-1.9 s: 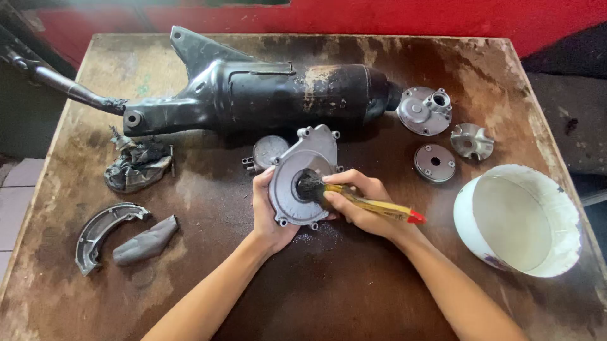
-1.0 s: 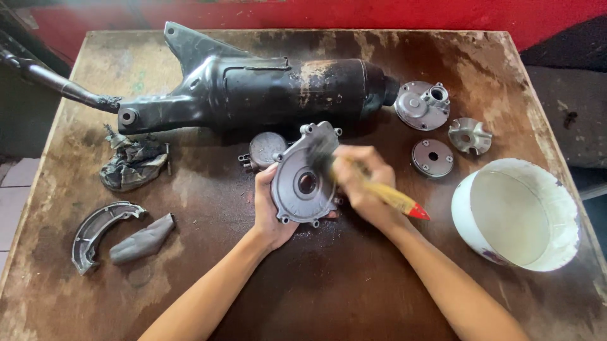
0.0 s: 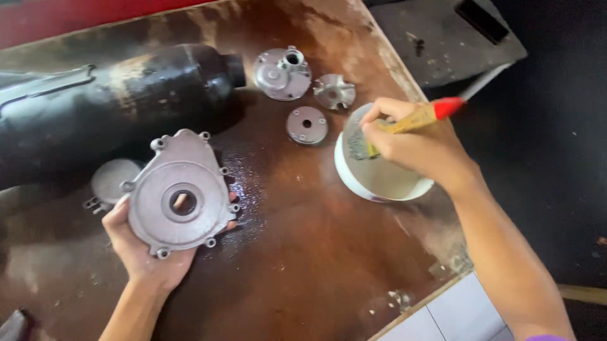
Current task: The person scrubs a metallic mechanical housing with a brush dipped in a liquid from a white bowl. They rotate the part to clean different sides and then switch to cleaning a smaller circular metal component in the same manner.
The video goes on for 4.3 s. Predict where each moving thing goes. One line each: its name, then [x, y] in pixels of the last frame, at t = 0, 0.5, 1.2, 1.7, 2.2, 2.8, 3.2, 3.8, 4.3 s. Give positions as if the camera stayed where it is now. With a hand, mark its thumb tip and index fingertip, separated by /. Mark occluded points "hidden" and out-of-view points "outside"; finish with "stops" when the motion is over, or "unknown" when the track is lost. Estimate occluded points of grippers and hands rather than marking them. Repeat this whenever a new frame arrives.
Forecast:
yellow paintbrush with red tip: [403, 127] [357, 134] [239, 175] [228, 187] [260, 178] [263, 173] [251, 198] [254, 167] [264, 170]
left hand: [128, 192]/[176, 163] [123, 198]/[168, 171] [118, 203]/[180, 174] [127, 201]/[183, 177] [123, 206]/[176, 175] [116, 208]/[176, 174] [125, 205]/[177, 177] [118, 204]/[177, 175] [114, 206]/[168, 176]
right hand: [363, 125]/[360, 125] [306, 119]/[302, 114] [191, 191]/[180, 179] [175, 203]/[164, 189] [221, 192]/[210, 193] [229, 156]/[223, 151] [220, 192]/[216, 185] [217, 165]/[213, 159] [230, 176]/[220, 175]

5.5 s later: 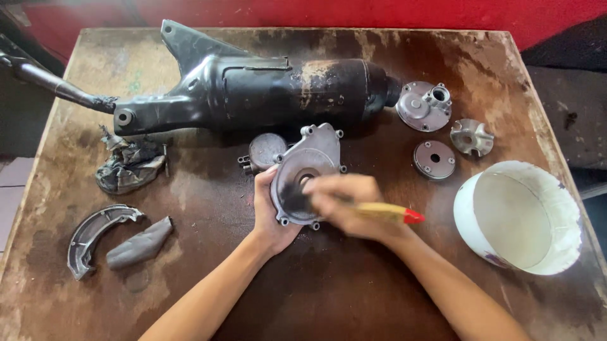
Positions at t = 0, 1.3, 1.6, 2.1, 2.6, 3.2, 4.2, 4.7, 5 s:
yellow paintbrush with red tip: [353, 207] [373, 192] [373, 184] [370, 189] [353, 204] [358, 195] [353, 206] [361, 197] [349, 208]
left hand: [269, 166]/[310, 167] [263, 164]/[299, 157] [266, 165]/[306, 157] [267, 165]/[307, 159] [265, 168]/[303, 162] [272, 168]/[311, 168] [272, 169]/[310, 163] stops
right hand: [312, 212]/[304, 198] [338, 192]/[331, 191] [338, 180]/[330, 177] [336, 180]/[334, 176] [328, 188]/[328, 179] [320, 195]/[320, 186] [331, 189]/[332, 175] [346, 169]/[345, 160] [325, 188]/[331, 172]

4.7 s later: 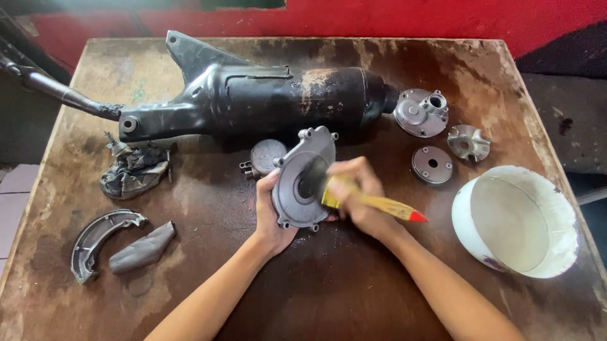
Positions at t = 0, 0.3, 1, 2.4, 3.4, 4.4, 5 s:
silver metal gear housing cover: [304, 179] [300, 179] [304, 178] [299, 177] [307, 176] [309, 167] [309, 163]
yellow paintbrush with red tip: [360, 199] [348, 210] [368, 184] [354, 201] [367, 186] [373, 173] [377, 174]
left hand: [273, 171]/[308, 169] [267, 171]/[308, 166] [272, 169]/[306, 163] [265, 168]/[300, 159] [272, 171]/[308, 164] [275, 162]/[310, 152] [274, 160]/[310, 153]
right hand: [345, 172]/[344, 164] [326, 190]/[331, 175] [345, 166]/[343, 160] [332, 178]/[339, 168] [353, 161]/[355, 154] [338, 162]/[339, 158] [356, 154]/[355, 150]

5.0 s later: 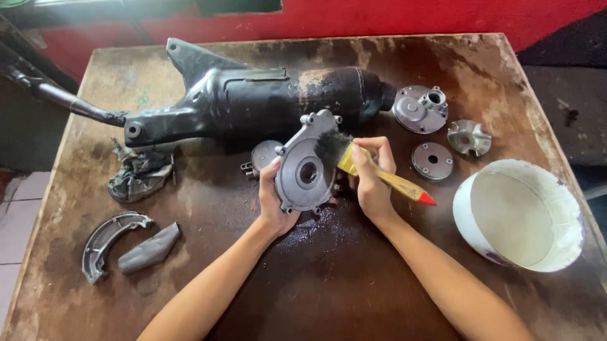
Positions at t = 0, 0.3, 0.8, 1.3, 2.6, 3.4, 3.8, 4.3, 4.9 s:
yellow paintbrush with red tip: [376, 172] [371, 177] [374, 173] [374, 173] [371, 178] [356, 213] [409, 192] [360, 192] [369, 170]
left hand: [273, 161]/[309, 154] [274, 161]/[304, 156] [275, 164]/[310, 159] [272, 164]/[313, 155] [276, 164]/[306, 156] [283, 170]/[324, 159] [303, 166]/[305, 155] [292, 159]/[317, 163] [280, 154]/[323, 157]
right hand: [354, 153]/[353, 149] [356, 153]/[355, 150] [359, 151]/[356, 146] [353, 155]/[352, 151] [354, 156]/[353, 151] [335, 183]/[336, 175] [382, 170]/[375, 168] [335, 163]/[335, 154] [327, 163]/[325, 153]

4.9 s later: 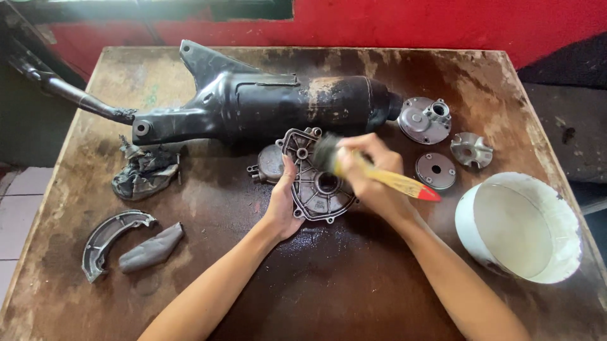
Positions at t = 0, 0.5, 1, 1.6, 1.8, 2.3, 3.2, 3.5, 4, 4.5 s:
silver metal gear housing cover: [319, 175] [317, 176] [318, 176] [323, 181] [322, 181] [310, 180] [325, 188] [327, 190] [332, 195] [327, 191]
yellow paintbrush with red tip: [375, 174] [364, 184] [360, 183] [354, 181] [395, 181] [528, 189] [355, 159] [360, 163] [375, 153] [363, 175]
left hand: [285, 155]/[328, 160] [280, 159]/[312, 162] [280, 159]/[317, 164] [288, 159]/[327, 162] [284, 157]/[326, 162] [272, 155]/[304, 151] [282, 161]/[324, 163] stops
right hand: [333, 166]/[331, 156] [323, 183]/[318, 171] [320, 182]/[315, 169] [331, 154]/[332, 142] [358, 168]/[353, 161] [504, 190]/[500, 193] [310, 162]/[305, 156] [322, 149]/[318, 145] [341, 140]/[334, 134] [328, 163]/[321, 155]

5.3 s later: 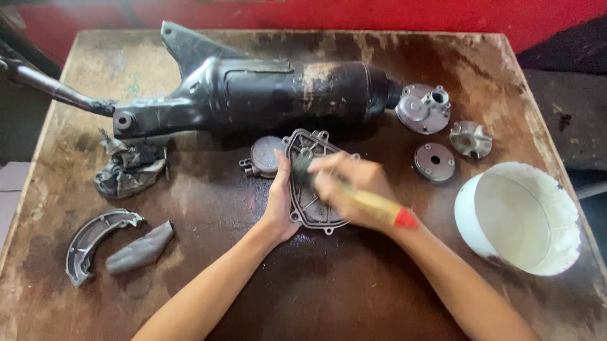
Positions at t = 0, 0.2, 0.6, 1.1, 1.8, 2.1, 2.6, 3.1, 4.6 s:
silver metal gear housing cover: [322, 180] [322, 178] [320, 179] [317, 178] [326, 182] [330, 187] [317, 176] [313, 173] [307, 170]
yellow paintbrush with red tip: [354, 195] [364, 181] [360, 195] [367, 195] [364, 178] [361, 170] [372, 186] [366, 201] [382, 179]
left hand: [277, 153]/[315, 157] [276, 151]/[316, 151] [273, 154]/[320, 160] [275, 153]/[307, 159] [287, 154]/[325, 156] [291, 157]/[326, 157] [276, 150]/[318, 153] [272, 150]/[313, 153] [262, 151]/[301, 145]
right hand: [329, 167]/[323, 157] [322, 178]/[314, 171] [329, 179]/[323, 164] [346, 164]/[340, 154] [328, 165]/[321, 155] [339, 141]/[335, 128] [355, 153]/[349, 143] [346, 167]/[340, 160] [358, 165]/[347, 163]

